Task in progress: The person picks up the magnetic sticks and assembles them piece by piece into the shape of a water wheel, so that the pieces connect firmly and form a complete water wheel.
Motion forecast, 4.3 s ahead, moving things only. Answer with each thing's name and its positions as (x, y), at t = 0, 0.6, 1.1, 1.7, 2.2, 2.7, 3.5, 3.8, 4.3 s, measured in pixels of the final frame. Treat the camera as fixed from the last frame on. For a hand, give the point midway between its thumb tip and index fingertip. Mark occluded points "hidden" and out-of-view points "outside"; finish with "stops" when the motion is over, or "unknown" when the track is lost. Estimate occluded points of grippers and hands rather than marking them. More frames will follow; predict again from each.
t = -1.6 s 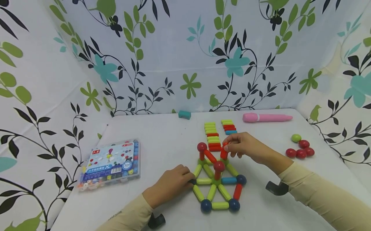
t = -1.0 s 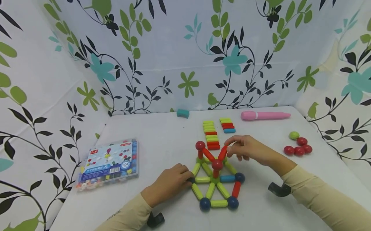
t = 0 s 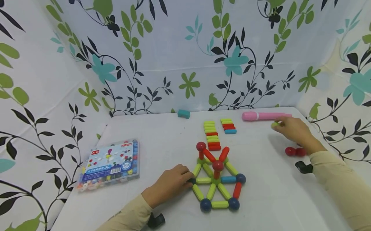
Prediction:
blue magnetic stick: (231, 132) (231, 132) (231, 132) (231, 132) (231, 132) (231, 132) (231, 132) (230, 131) (218, 127)

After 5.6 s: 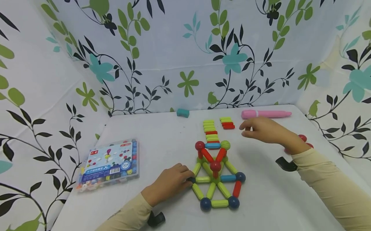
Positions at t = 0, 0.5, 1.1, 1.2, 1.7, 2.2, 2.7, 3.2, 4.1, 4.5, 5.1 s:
magnetic water wheel structure: (216, 177) (216, 178) (220, 184) stops
red magnetic stick: (229, 127) (229, 127) (227, 131) (228, 133) (241, 162) (240, 164) stops
red magnetic stick: (228, 124) (228, 124) (228, 124) (228, 124) (228, 124) (228, 124) (225, 125) (231, 131) (231, 170) stops
red magnetic ball: (290, 149) (290, 149) (290, 149) (290, 149) (290, 149) (290, 149) (290, 149) (290, 149) (290, 149) (288, 151) (261, 148)
left hand: (190, 181) (192, 190) (189, 167) (190, 164) stops
right hand: (237, 133) (239, 128) (227, 134) (227, 135) (236, 162) (235, 161) (222, 127) (227, 132) (224, 174) (277, 143) (256, 149)

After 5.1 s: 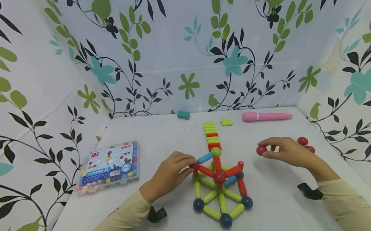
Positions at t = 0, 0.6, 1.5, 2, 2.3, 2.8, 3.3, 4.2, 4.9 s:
green magnetic ball: (216, 152) (216, 152) (216, 152) (216, 152) (216, 152) (216, 152) (216, 152) (216, 152) (208, 152)
red magnetic stick: (232, 171) (232, 171) (232, 171) (232, 171) (232, 171) (232, 171) (232, 171) (232, 171) (229, 164)
red magnetic ball: (261, 151) (242, 161) (241, 164) (242, 164) (242, 164) (242, 164) (242, 164) (242, 164) (234, 154)
lime green magnetic stick: (227, 123) (227, 123) (227, 123) (227, 123) (226, 124) (229, 138) (230, 156) (229, 158) (221, 153)
left hand: (192, 166) (192, 166) (193, 166) (193, 167) (193, 167) (193, 167) (192, 166) (193, 165) (194, 173)
right hand: (257, 151) (237, 161) (231, 167) (227, 125) (225, 125) (222, 138) (225, 156) unknown

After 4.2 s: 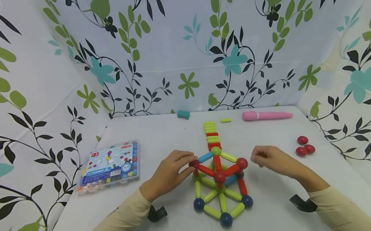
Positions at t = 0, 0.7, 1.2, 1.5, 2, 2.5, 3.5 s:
magnetic water wheel structure: (220, 185) (221, 182) stops
red magnetic stick: (217, 164) (215, 162) (211, 170) stops
green magnetic ball: (216, 151) (207, 152) (197, 166) hidden hidden hidden hidden
blue magnetic stick: (205, 157) (200, 162) (202, 180) stops
red magnetic stick: (231, 170) (228, 164) (220, 161) stops
red magnetic ball: (242, 163) (234, 153) (215, 148) stops
lime green magnetic stick: (228, 157) (221, 153) (206, 157) stops
lime green magnetic stick: (225, 120) (225, 120) (225, 120) (224, 121) (230, 128) (238, 157) (239, 157)
left hand: (193, 164) (193, 173) (201, 193) (203, 176) (205, 180) stops

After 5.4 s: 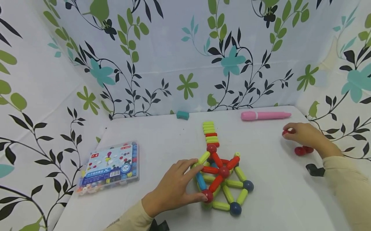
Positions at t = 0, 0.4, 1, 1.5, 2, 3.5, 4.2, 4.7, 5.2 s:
red magnetic stick: (210, 170) (210, 170) (210, 170) (210, 170) (210, 170) (210, 170) (210, 170) (210, 170) (219, 182)
green magnetic ball: hidden hidden hidden hidden hidden hidden hidden (195, 167) (212, 197)
blue magnetic stick: (201, 181) (201, 181) (201, 181) (201, 181) (201, 181) (201, 181) (201, 181) (201, 181) (229, 198)
red magnetic stick: (217, 160) (217, 160) (217, 160) (217, 160) (217, 160) (217, 160) (217, 160) (217, 160) (211, 169)
red magnetic ball: (212, 148) (212, 148) (212, 148) (212, 148) (212, 148) (212, 148) (212, 148) (212, 148) (197, 168)
lime green magnetic stick: (203, 158) (203, 158) (203, 158) (203, 158) (203, 158) (203, 158) (203, 158) (203, 158) (204, 182)
lime green magnetic stick: (237, 156) hidden hidden hidden hidden hidden hidden hidden (204, 157)
red magnetic stick: (233, 163) (233, 163) (233, 163) (233, 163) (233, 163) (233, 163) (233, 163) (233, 163) (218, 160)
red magnetic ball: (289, 132) (239, 150) (238, 151) (237, 153) (237, 153) (237, 153) (237, 153) (237, 153) (211, 149)
red magnetic stick: hidden hidden hidden hidden (215, 142) (222, 150) (224, 150) (224, 150) (204, 159)
left hand: (203, 180) (203, 180) (204, 180) (204, 180) (203, 181) (203, 181) (202, 173) (206, 145) (197, 165)
right hand: (273, 135) (235, 149) (230, 154) (224, 140) (211, 148) (223, 153) (239, 169) (225, 211) (239, 185)

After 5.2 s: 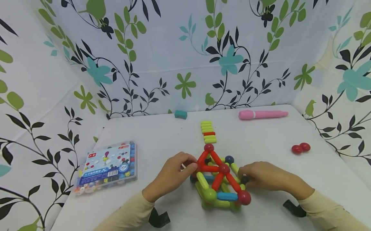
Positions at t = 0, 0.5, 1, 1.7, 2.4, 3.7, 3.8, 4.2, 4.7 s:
magnetic water wheel structure: (220, 178) (221, 185) (222, 186) (219, 182) (214, 174) (213, 181) (214, 181) (213, 182) (213, 189)
red magnetic stick: (217, 181) (229, 186) (228, 187) (225, 184) (222, 196) (222, 205) stops
green magnetic ball: (210, 196) (237, 202) (235, 203) (233, 200) (229, 207) (228, 215) stops
blue magnetic stick: (227, 196) (245, 189) (244, 191) (241, 186) (237, 197) (236, 206) stops
red magnetic stick: (209, 168) (213, 182) (212, 183) (209, 182) (206, 196) (205, 205) stops
red magnetic ball: (195, 167) (202, 195) (202, 196) (200, 195) (199, 205) (198, 213) stops
lime green magnetic stick: (202, 181) (220, 198) (218, 199) (216, 197) (214, 206) (213, 213) stops
lime green magnetic stick: (202, 156) hidden hidden hidden (185, 171) (184, 180) stops
red magnetic stick: (216, 158) (208, 168) (208, 169) (203, 167) (200, 185) (199, 196) stops
red magnetic ball: (209, 148) (193, 165) (194, 166) (189, 164) (185, 185) (183, 195) stops
red magnetic stick: (202, 158) (198, 178) (197, 180) (194, 179) (192, 195) (191, 205) stops
left hand: (195, 164) (185, 168) (187, 163) (187, 160) (181, 168) (183, 179) stops
right hand: (237, 184) (237, 163) (245, 173) (240, 169) (239, 170) (236, 177) (235, 177) (234, 177) (232, 177)

